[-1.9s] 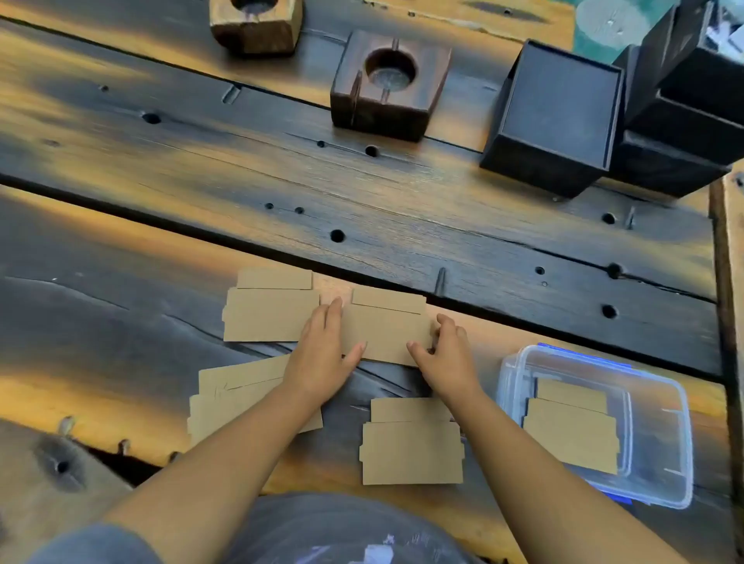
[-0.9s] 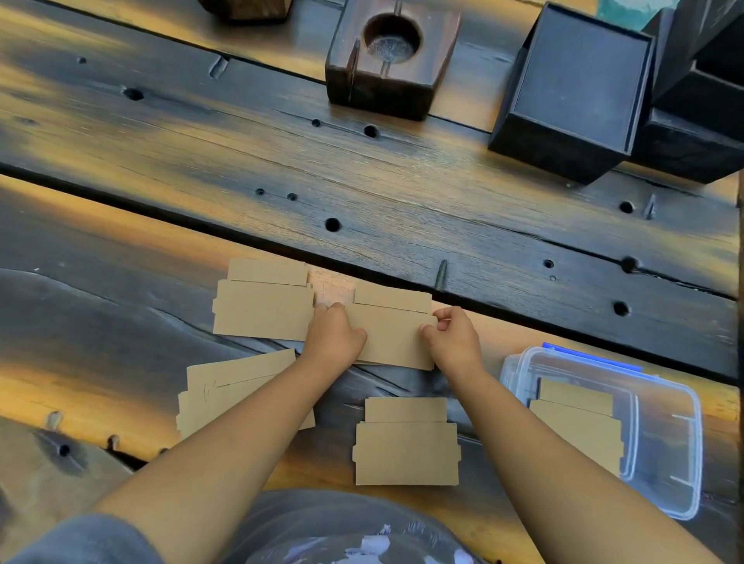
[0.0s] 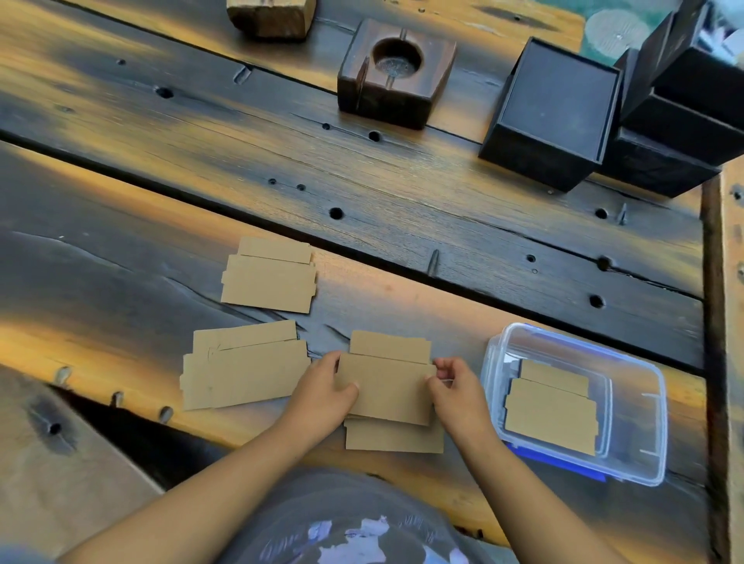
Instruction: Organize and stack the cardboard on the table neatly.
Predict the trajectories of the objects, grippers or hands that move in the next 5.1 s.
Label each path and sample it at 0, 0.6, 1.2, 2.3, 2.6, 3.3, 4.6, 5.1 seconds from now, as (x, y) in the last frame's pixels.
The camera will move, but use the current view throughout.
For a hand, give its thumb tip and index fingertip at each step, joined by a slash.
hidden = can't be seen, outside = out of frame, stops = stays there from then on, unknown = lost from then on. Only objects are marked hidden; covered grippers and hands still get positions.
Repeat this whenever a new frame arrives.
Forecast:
flat brown cardboard stack: (387, 379) (396, 413) (395, 414) (363, 423) (314, 401) (241, 371) (249, 363) (240, 373)
left hand: (357, 382)/(358, 367) (364, 422)/(367, 400) (358, 420)/(355, 402) (324, 446)/(320, 431) (274, 420)/(275, 399) (203, 385)/(199, 368) (208, 372)/(195, 358) (214, 380)/(199, 366)
right hand: (432, 376)/(430, 364) (438, 407)/(435, 394) (435, 410)/(434, 401) (406, 415)/(405, 405) (360, 397)/(361, 389) (285, 364)/(288, 354) (283, 358)/(300, 345) (270, 367)/(287, 350)

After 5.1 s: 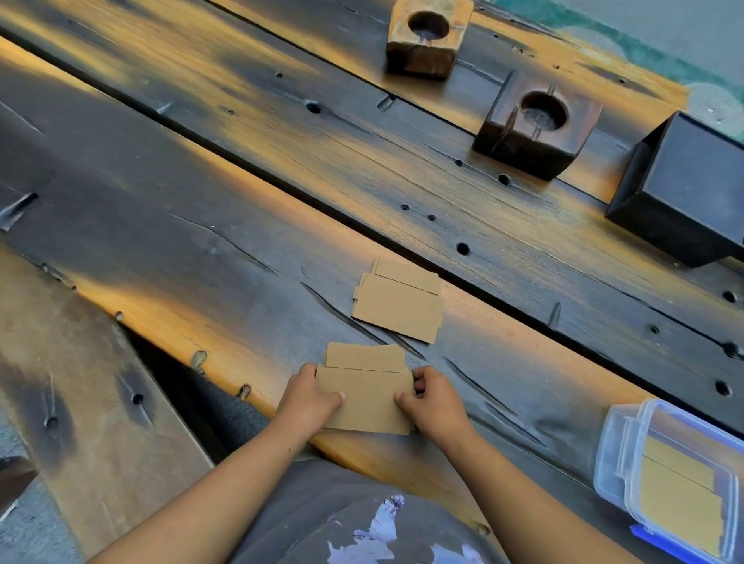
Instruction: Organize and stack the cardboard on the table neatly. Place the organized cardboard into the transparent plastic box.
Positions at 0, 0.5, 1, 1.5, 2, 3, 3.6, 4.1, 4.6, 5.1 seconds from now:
flat brown cardboard stack: (365, 391) (362, 392) (372, 363) (403, 298) (402, 300) (415, 310) (482, 388) (654, 499) (723, 499) (718, 469)
left hand: (344, 394)/(326, 375) (342, 397)/(331, 387) (350, 365)/(335, 351) (381, 296)/(371, 284) (383, 298)/(365, 285) (393, 301)/(376, 301) (459, 376)/(435, 367) (660, 506)/(581, 460) (714, 491)/(643, 452) (706, 455)/(644, 425)
right hand: (396, 392)/(408, 376) (392, 390)/(408, 390) (405, 367)/(416, 368) (433, 303)/(444, 303) (429, 309)/(442, 306) (439, 311)/(453, 319) (513, 398)/(518, 398) (705, 526)/(681, 503) outside outside

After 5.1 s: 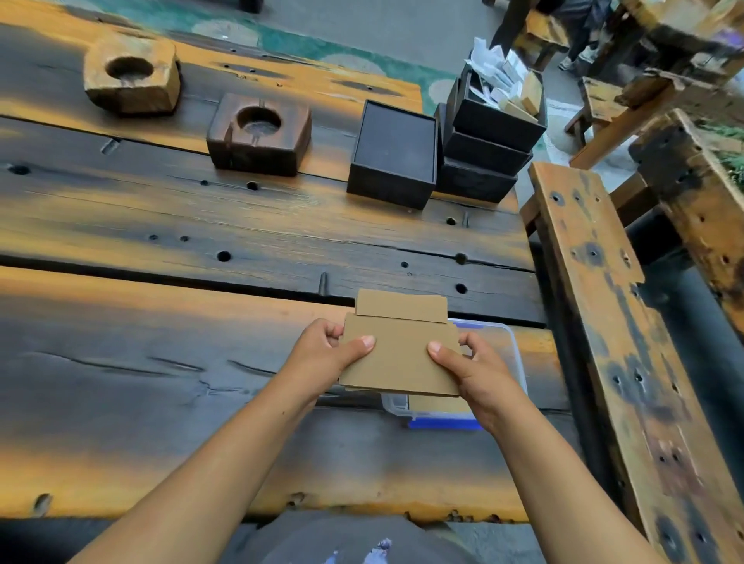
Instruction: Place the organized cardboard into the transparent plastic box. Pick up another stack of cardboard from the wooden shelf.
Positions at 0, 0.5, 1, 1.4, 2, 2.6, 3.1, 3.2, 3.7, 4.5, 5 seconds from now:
flat brown cardboard stack: (400, 345) (435, 346) (457, 359) (452, 368) (449, 378) (461, 377) (458, 375) (458, 375) (458, 375) hidden hidden
left hand: (375, 338)/(351, 338) (409, 344)/(385, 344) (435, 356)/(415, 351) (435, 362)/(425, 367) (433, 375)/(420, 377) (444, 371)/(431, 366) (439, 378)/(435, 364) (458, 388)/(455, 373) outside unknown
right hand: (426, 346)/(437, 344) (461, 345)/(473, 343) (482, 357)/(492, 356) (473, 363)/(477, 364) (466, 381)/(473, 380) (488, 375)/(490, 375) (495, 395)/(501, 387) (511, 421)/(519, 418) outside unknown

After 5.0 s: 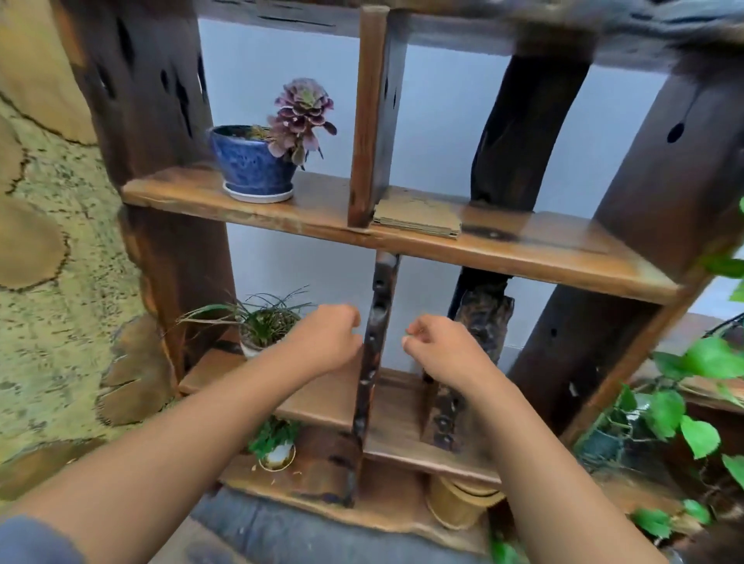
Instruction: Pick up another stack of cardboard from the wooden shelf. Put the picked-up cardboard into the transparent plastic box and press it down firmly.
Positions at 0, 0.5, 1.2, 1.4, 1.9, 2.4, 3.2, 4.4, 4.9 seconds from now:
stack of die-cut cardboard with curved slits: (417, 214) (417, 214) (429, 211) (430, 207) (446, 232) (508, 473) hidden hidden hidden
left hand: (356, 332)/(357, 322) (407, 216)/(406, 205) (392, 234)/(404, 208) (391, 235)/(404, 207) (419, 243)/(404, 225) (480, 456)/(474, 436) unknown
right hand: (404, 336)/(406, 333) (431, 211)/(435, 213) (445, 217)/(454, 212) (438, 214)/(449, 207) (468, 254)/(484, 238) (544, 532)/(568, 482) unknown

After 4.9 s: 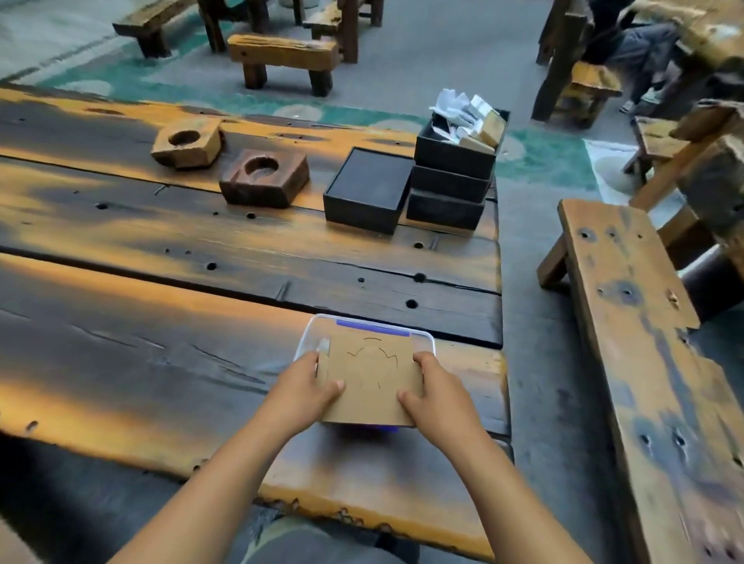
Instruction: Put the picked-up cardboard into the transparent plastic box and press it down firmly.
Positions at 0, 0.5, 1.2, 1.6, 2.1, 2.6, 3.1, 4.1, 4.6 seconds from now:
stack of die-cut cardboard with curved slits: (370, 378) (361, 356) (362, 369) (362, 372) (362, 373) (362, 374) (365, 373) (362, 376) (362, 379)
left hand: (340, 379)/(335, 362) (337, 352)/(335, 328) (338, 365)/(338, 343) (335, 372)/(334, 351) (346, 365)/(337, 354) (353, 367)/(337, 359) (356, 367)/(337, 364) (356, 366)/(341, 366) (355, 374)/(333, 372)
right hand: (403, 389)/(414, 352) (387, 364)/(399, 341) (383, 377)/(396, 361) (387, 385)/(399, 364) (381, 370)/(396, 363) (371, 375)/(394, 369) (369, 367)/(396, 367) (367, 378)/(396, 371) (366, 384)/(399, 370)

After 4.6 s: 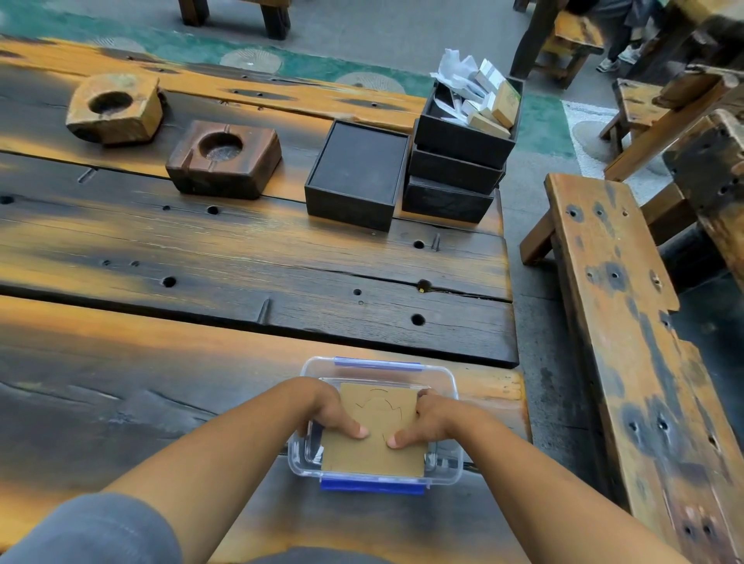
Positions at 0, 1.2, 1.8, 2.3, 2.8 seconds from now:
left hand: (371, 433)/(337, 418) (365, 446)/(319, 420) (365, 447)/(343, 426) (371, 440)/(338, 421) (370, 443)/(350, 387)
right hand: (385, 443)/(413, 407) (387, 451)/(431, 425) (392, 459)/(412, 429) (394, 457)/(418, 428) (395, 454)/(417, 395)

